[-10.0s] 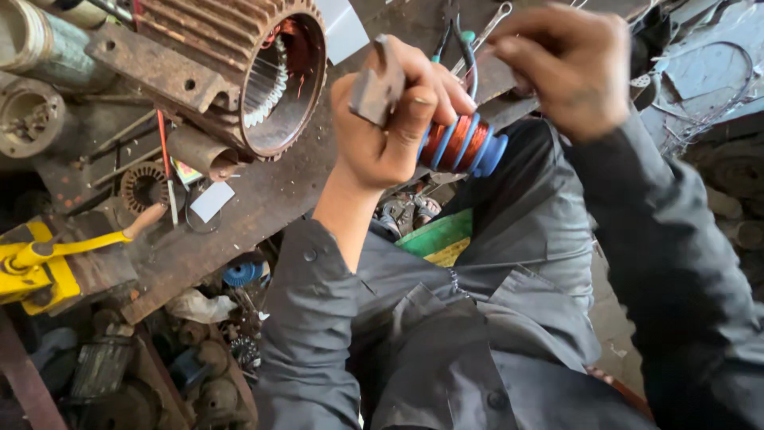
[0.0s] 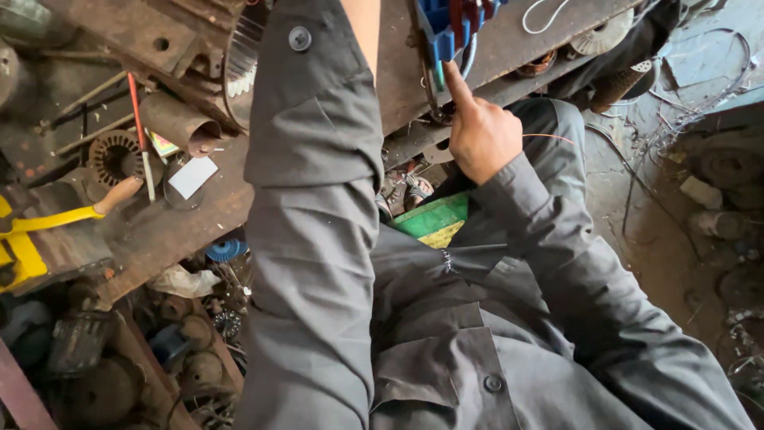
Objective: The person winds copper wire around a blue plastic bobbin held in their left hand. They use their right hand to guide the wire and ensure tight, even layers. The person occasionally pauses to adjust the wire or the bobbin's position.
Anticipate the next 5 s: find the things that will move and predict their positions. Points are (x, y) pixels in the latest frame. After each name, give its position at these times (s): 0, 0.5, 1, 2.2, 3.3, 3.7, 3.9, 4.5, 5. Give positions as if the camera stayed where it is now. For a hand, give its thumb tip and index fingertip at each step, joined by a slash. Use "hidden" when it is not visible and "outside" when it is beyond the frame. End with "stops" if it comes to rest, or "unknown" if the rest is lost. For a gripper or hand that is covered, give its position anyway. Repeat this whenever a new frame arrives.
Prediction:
blue stepped bobbin with copper windings and metal handle: hidden hidden (529, 71) outside outside outside outside outside outside
copper wire strand: (543, 136) (476, 160) hidden (461, 80) hidden hidden hidden hidden hidden
right hand: (461, 113)/(454, 57) (483, 187)/(472, 180) outside (459, 112)/(456, 88) outside (476, 29)/(464, 18) (470, 63)/(458, 59) (530, 128)/(511, 116) outside

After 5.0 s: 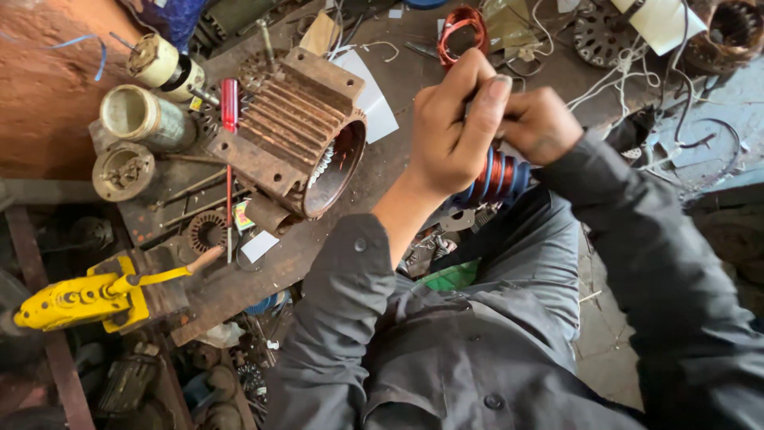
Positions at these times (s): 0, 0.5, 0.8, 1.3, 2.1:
blue stepped bobbin with copper windings and metal handle: (493, 178) (475, 163) (482, 160) (492, 195) (492, 164)
copper wire strand: hidden (476, 192) (473, 232) (468, 222) (463, 211)
left hand: (497, 80)/(487, 102) (454, 50)/(457, 63) (448, 35)/(450, 37) (494, 71)/(483, 95) (468, 48)/(474, 59)
right hand: (488, 130)/(480, 125) (463, 199)/(461, 209) (472, 273)/(468, 255) (492, 159)/(490, 142) (460, 235)/(460, 244)

